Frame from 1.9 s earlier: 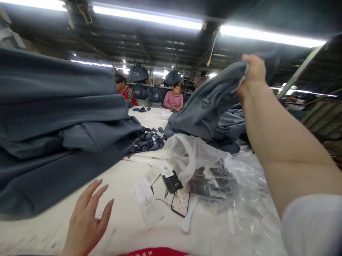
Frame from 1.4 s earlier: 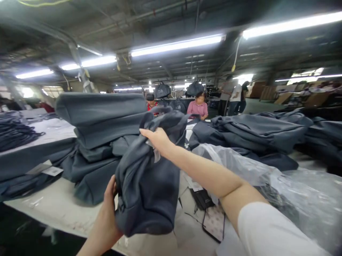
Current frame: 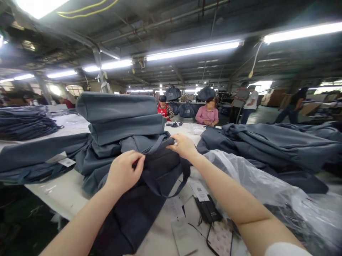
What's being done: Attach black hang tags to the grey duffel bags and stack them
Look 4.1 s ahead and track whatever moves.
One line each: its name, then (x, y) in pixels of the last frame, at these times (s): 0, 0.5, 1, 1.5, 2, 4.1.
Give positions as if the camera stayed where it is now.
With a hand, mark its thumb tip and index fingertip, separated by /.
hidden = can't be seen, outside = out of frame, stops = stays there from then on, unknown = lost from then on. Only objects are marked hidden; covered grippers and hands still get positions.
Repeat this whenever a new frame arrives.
grey duffel bag: (142, 192) (142, 194) (141, 195) (133, 195) (133, 201) (134, 188)
small white packet: (176, 144) (176, 144) (176, 143) (169, 145) (135, 184) hidden
left hand: (143, 157)/(143, 158) (172, 141)/(161, 147) (159, 139)/(158, 135) (77, 225)/(75, 225) (109, 196)/(110, 187) (104, 182)/(100, 177)
right hand: (168, 146)/(170, 140) (168, 147)/(170, 141) (168, 145)/(172, 140) (162, 148)/(165, 142) (144, 183)/(126, 182) unknown

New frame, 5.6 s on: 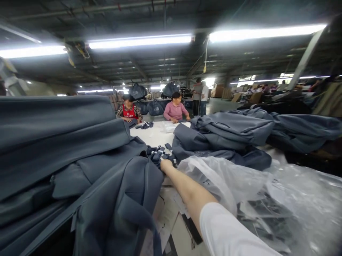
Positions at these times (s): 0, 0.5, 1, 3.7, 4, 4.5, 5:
grey duffel bag: hidden hidden outside (84, 249) hidden outside outside
folded grey shoulder strap: (166, 158) (155, 132) hidden outside hidden hidden outside
right hand: (158, 165)/(160, 162) (153, 135)/(155, 136) unknown

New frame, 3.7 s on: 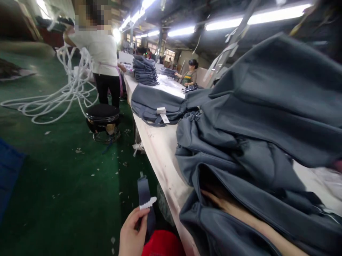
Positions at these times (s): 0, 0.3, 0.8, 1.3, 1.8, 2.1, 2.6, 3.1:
grey duffel bag: (240, 217) hidden outside outside outside hidden outside outside
folded grey shoulder strap: (145, 201) outside hidden outside outside outside hidden hidden
left hand: (145, 216)/(147, 213) outside outside outside outside outside outside outside

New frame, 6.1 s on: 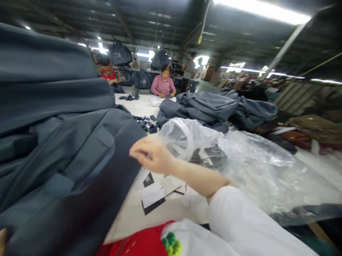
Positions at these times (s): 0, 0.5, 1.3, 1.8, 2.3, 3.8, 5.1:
black and white hang tag set: (159, 193) (156, 196) (153, 189) (155, 184) (154, 186) (151, 204) (123, 216)
right hand: (132, 156)/(129, 156) (169, 197)/(165, 181) (160, 192)/(157, 195) (156, 184)/(155, 186) (156, 184)/(152, 184) (153, 201)/(148, 199) (134, 214)/(133, 204)

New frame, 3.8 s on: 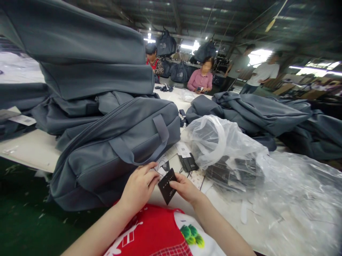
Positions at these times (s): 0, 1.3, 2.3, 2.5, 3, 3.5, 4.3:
grey duffel bag: (118, 149) (118, 149) (113, 153) (117, 156) (123, 154) stops
black and white hang tag set: (168, 186) (145, 183) (57, 160) (64, 159) (77, 158) (95, 161) (111, 151)
left hand: (157, 177)/(160, 177) (137, 162)/(151, 180) (92, 134)/(97, 131) (115, 144)/(112, 123) (105, 119)/(103, 127) (111, 123)/(109, 129) (106, 138)/(112, 140)
right hand: (170, 184)/(164, 181) (152, 187)/(152, 179) (106, 124)/(115, 125) (116, 122)/(123, 125) (114, 139)/(121, 150) (120, 151)/(108, 140) (126, 158)/(119, 149)

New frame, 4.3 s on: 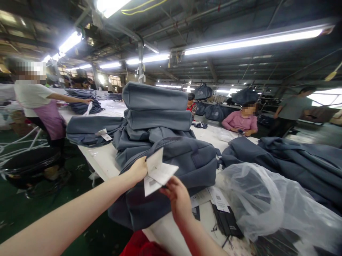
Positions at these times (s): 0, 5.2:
grey duffel bag: (302, 162) outside

